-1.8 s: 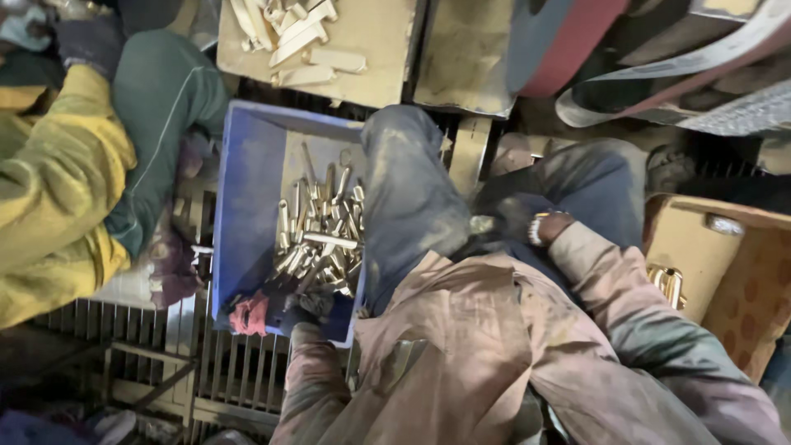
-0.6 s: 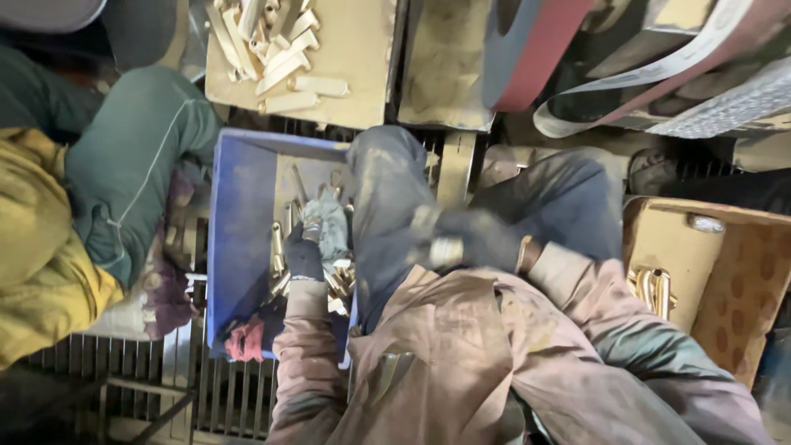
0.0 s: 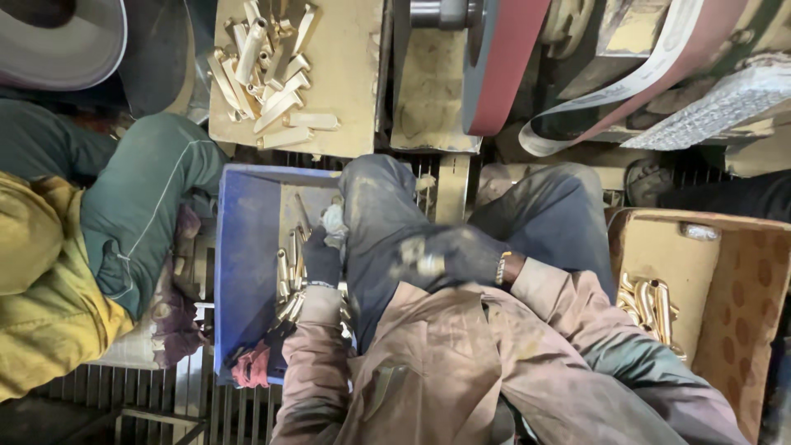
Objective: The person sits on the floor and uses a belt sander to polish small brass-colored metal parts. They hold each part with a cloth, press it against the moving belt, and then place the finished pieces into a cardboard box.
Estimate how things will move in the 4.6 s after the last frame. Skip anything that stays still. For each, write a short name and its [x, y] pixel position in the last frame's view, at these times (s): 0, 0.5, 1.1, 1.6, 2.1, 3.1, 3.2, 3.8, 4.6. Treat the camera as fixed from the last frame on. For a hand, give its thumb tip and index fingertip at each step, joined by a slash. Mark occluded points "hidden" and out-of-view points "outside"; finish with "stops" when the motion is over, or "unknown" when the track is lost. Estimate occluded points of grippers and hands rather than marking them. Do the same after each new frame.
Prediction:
light blue-grey cloth: [334, 224] [303, 128] [306, 132] [309, 187] [411, 234] [372, 220] [373, 214] [416, 254] [437, 255]
flat brass spout: [285, 137] hidden hidden [296, 170] [351, 187] [484, 229] [482, 232] [465, 229] [482, 239]
left hand: [338, 230]/[332, 221] [303, 142]/[299, 136] [306, 146]/[302, 139] [311, 182]/[297, 163] [410, 245]/[414, 229] [381, 219]/[377, 192] [384, 217]/[385, 193] [396, 216]/[400, 200] [444, 254]/[451, 217]
right hand: [427, 270]/[419, 258] [453, 234]/[454, 227] [456, 237]/[459, 234] [450, 224]/[455, 221] [432, 240]/[423, 234] [507, 255]/[502, 220] [510, 247]/[497, 223] [501, 256]/[494, 222] [512, 262]/[506, 222]

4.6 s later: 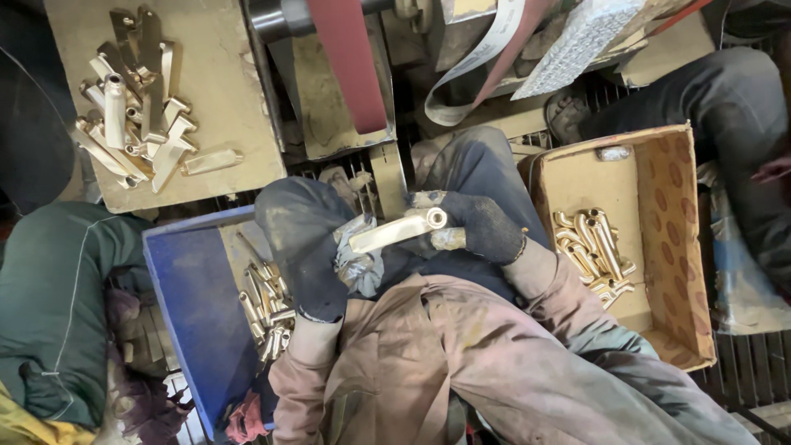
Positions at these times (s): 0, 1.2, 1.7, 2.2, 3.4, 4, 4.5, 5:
light blue-grey cloth: [358, 262] [338, 188] [345, 182] [349, 175] [374, 206] [381, 168] stops
flat brass spout: [398, 230] [363, 147] [360, 144] [363, 140] [405, 176] [400, 141] [387, 143] [390, 138]
left hand: [365, 258]/[359, 220] [337, 169]/[331, 151] [332, 160]/[330, 149] [330, 158]/[334, 143] [373, 184]/[378, 168] [372, 150]/[375, 144] [359, 152]/[362, 136] [363, 146]/[366, 136]
right hand: [435, 242]/[420, 203] [395, 145]/[386, 135] [387, 134]/[383, 133] [388, 128]/[385, 129] [432, 199]/[432, 168] [411, 151]/[420, 128] [396, 147]/[408, 131] [398, 140]/[409, 135]

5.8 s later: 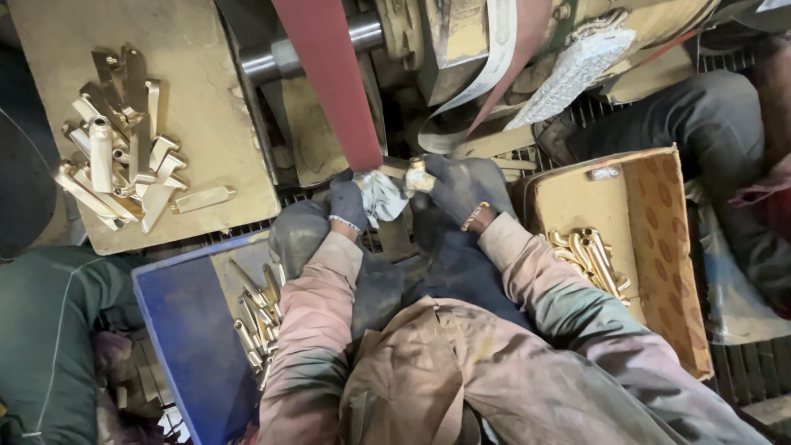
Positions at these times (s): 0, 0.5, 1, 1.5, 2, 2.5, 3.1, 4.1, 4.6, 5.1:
light blue-grey cloth: [382, 197] [372, 198] [383, 198] [366, 207] [386, 293] [383, 297] [360, 229] [369, 244] [366, 220] [367, 213]
flat brass spout: [394, 169] [387, 170] [397, 166] [379, 179] [415, 257] [421, 260] [376, 184] [389, 222] [379, 196] [380, 195]
left hand: [359, 183]/[362, 170] [352, 181]/[357, 172] [361, 181]/[366, 172] [349, 187]/[356, 179] [377, 281]/[377, 247] [383, 287]/[379, 251] [347, 211]/[351, 192] [362, 221]/[363, 204] [367, 195]/[366, 179] [367, 186]/[368, 181]
right hand: [412, 178]/[413, 180] [394, 174]/[394, 175] [406, 172]/[406, 176] [404, 184]/[402, 185] [452, 268]/[441, 233] [454, 275]/[444, 232] [415, 179]/[403, 183] [407, 245]/[412, 224] [386, 227]/[397, 209] [385, 228]/[388, 215]

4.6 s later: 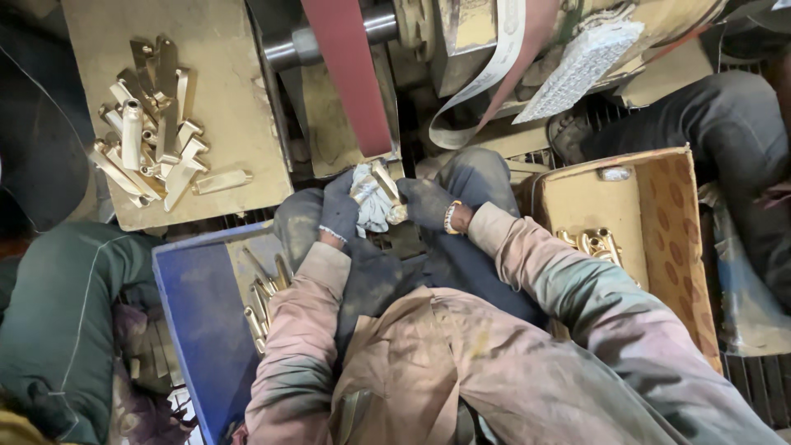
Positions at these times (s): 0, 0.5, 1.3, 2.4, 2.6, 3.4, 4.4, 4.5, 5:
light blue-grey cloth: [372, 208] [374, 202] [377, 242] [366, 259] [365, 256] [363, 255] [365, 251] [366, 251] [386, 208]
flat brass spout: [386, 184] [387, 184] [400, 222] [386, 244] [385, 243] [385, 242] [385, 232] [386, 230] [408, 179]
left hand: [374, 182]/[373, 167] [375, 175]/[377, 170] [366, 226]/[364, 205] [350, 231]/[357, 215] [349, 233]/[356, 214] [348, 217]/[365, 205] [344, 218]/[355, 203] [347, 220]/[356, 202] [374, 181]/[382, 169]
right hand: [392, 215]/[403, 198] [390, 216]/[395, 204] [400, 238]/[395, 212] [402, 286]/[388, 234] [405, 286]/[387, 232] [410, 284]/[400, 238] [412, 278]/[394, 218] [410, 270]/[399, 213] [422, 197]/[435, 177]

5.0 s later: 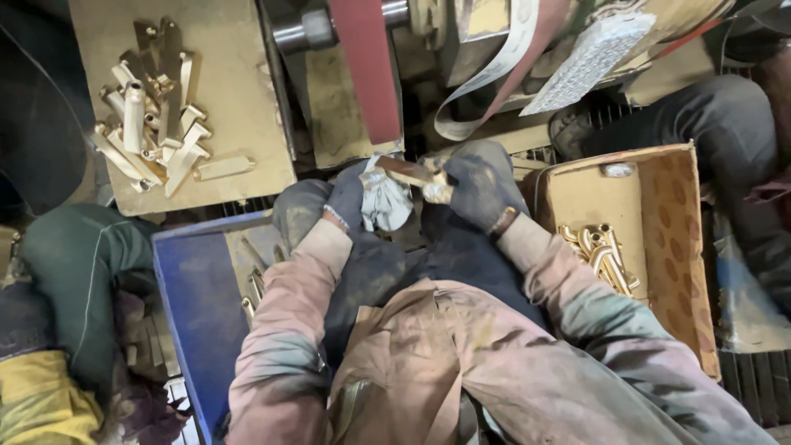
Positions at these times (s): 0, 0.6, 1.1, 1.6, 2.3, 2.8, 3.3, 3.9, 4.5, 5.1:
light blue-grey cloth: [384, 201] [381, 181] [370, 214] [289, 273] [302, 362] [313, 316] [311, 305] [295, 272] [214, 180] [232, 188]
flat brass spout: [408, 172] [394, 152] [388, 191] [302, 249] [290, 345] hidden hidden hidden hidden hidden
flat brass spout: [224, 168] [224, 168] [224, 168] [224, 168] [224, 168] [224, 168] [224, 168] [224, 168] [231, 168] [240, 178]
left hand: [373, 174]/[381, 162] [367, 167]/[367, 150] [354, 177]/[365, 170] [250, 252]/[264, 228] [296, 334]/[298, 332] [302, 290]/[304, 288] [291, 289]/[291, 288] [299, 269]/[292, 252] [222, 190]/[214, 180] [232, 189]/[224, 176]
right hand: [422, 190]/[436, 170] [404, 154]/[413, 146] [405, 219]/[412, 193] [407, 227]/[419, 210] [404, 220]/[409, 205] [402, 219]/[406, 203] [400, 217]/[409, 201] [404, 215]/[408, 200] [405, 216]/[406, 202] [401, 218]/[401, 203]

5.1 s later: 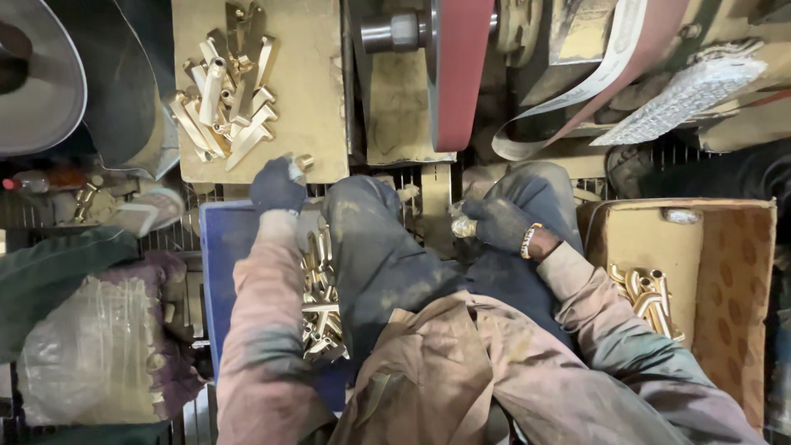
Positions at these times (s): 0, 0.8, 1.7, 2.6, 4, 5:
light blue-grey cloth: [297, 171] [458, 267] [423, 291] [403, 206] [415, 256] [433, 289]
flat brass spout: [302, 162] [438, 242] [454, 260] [425, 171] [440, 219] [463, 256]
left hand: [296, 171]/[291, 158] [447, 286]/[453, 274] [419, 271]/[422, 246] [401, 182]/[403, 168] [413, 238]/[415, 209] [432, 263]/[435, 232]
right hand: [458, 227]/[459, 212] [462, 265]/[446, 261] [486, 283]/[477, 243] [466, 174]/[457, 174] [492, 221]/[481, 195] [492, 281]/[492, 242]

